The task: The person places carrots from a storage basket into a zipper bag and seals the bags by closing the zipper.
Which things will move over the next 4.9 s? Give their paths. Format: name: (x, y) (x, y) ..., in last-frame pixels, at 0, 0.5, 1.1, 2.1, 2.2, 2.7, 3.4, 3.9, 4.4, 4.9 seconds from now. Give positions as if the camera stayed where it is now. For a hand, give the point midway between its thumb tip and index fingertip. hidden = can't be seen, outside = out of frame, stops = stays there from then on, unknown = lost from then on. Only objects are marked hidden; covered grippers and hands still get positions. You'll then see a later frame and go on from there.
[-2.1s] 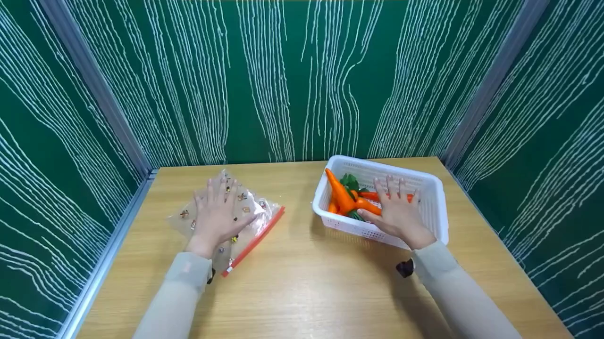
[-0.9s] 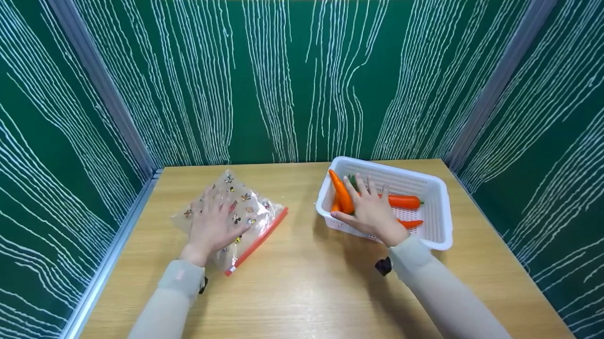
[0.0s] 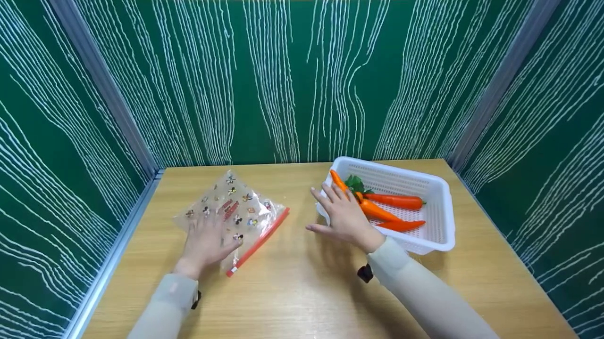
clear printed zipper bag with red zip: (235, 221) (235, 221) (235, 221) (233, 216) (233, 216) (234, 212) (245, 214) (251, 214) (256, 214) (261, 212)
left hand: (245, 222) (252, 234) (257, 243) (253, 253) (252, 250) (250, 240) (248, 234) (247, 231) (259, 233) (277, 220)
right hand: (321, 205) (308, 218) (301, 230) (301, 236) (301, 235) (298, 231) (297, 223) (302, 216) stops

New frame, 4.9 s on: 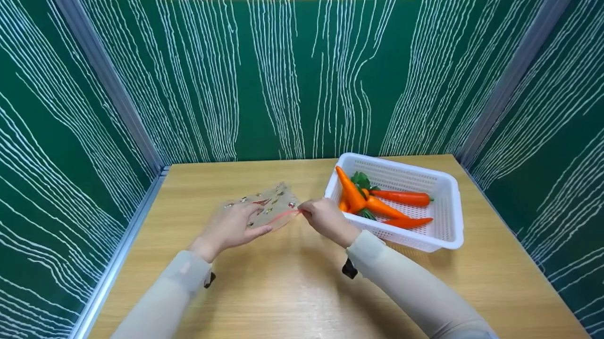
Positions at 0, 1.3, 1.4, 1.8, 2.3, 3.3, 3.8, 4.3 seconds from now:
clear printed zipper bag with red zip: (266, 209) (270, 209) (270, 209) (271, 206) (273, 205) (270, 208) (271, 211) (274, 220)
left hand: (282, 216) (278, 209) (278, 207) (278, 204) (280, 200) (269, 194) (266, 198) (284, 210)
right hand: (309, 209) (314, 196) (314, 196) (312, 198) (304, 203) (313, 219) (320, 225) (316, 226)

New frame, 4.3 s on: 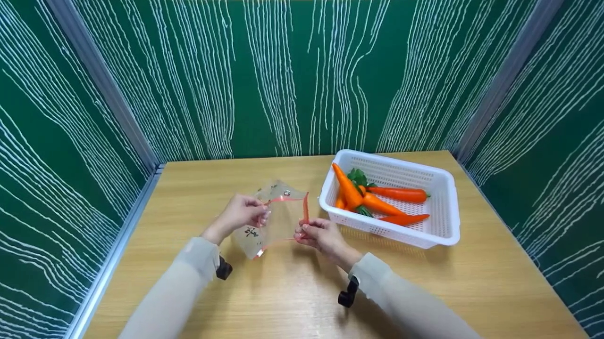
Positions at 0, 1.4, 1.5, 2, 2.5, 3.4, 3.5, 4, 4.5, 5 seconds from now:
left hand: (280, 208) (288, 220) stops
right hand: (313, 223) (325, 218) (326, 215) (335, 199) (345, 193) (355, 185) (356, 185) (360, 185) (358, 186) (357, 193)

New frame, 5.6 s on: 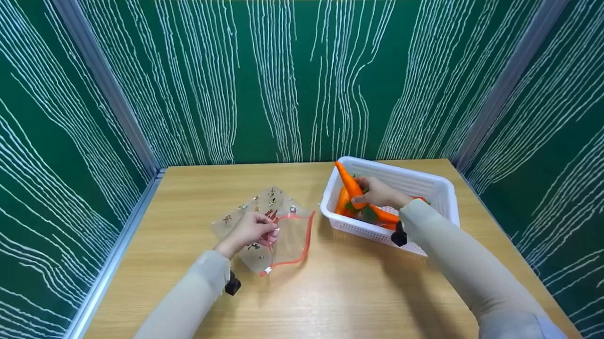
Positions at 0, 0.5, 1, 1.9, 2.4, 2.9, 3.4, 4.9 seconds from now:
orange carrot with green stalks: (351, 185) (353, 179) (346, 187) (334, 215) (328, 231) (324, 244) (319, 252) (296, 247)
left hand: (290, 226) (289, 225) (287, 223) (289, 222) (291, 221) (293, 219) (294, 219) (301, 223)
right hand: (362, 189) (365, 184) (359, 191) (347, 217) (341, 232) (337, 246) (334, 252) (325, 247)

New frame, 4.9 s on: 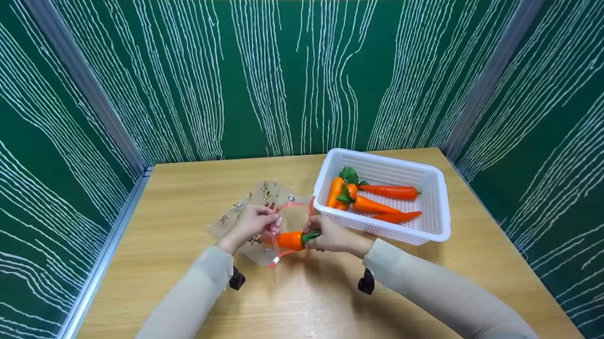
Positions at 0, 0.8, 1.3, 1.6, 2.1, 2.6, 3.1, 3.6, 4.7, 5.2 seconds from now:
orange carrot with green stalks: (288, 241) (273, 235) (269, 238) (263, 240) stops
right hand: (318, 240) (301, 238) (297, 240) (296, 242) (295, 241) (301, 230) (310, 224) (319, 216) (340, 200) (350, 195)

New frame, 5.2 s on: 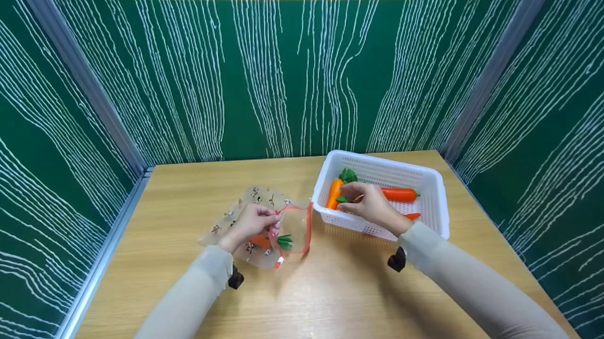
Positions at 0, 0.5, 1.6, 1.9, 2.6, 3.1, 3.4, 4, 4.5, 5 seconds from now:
right hand: (350, 196) (360, 194) (375, 199) (376, 200) (376, 204) (377, 205) (378, 208) (377, 200) (379, 194) (377, 194)

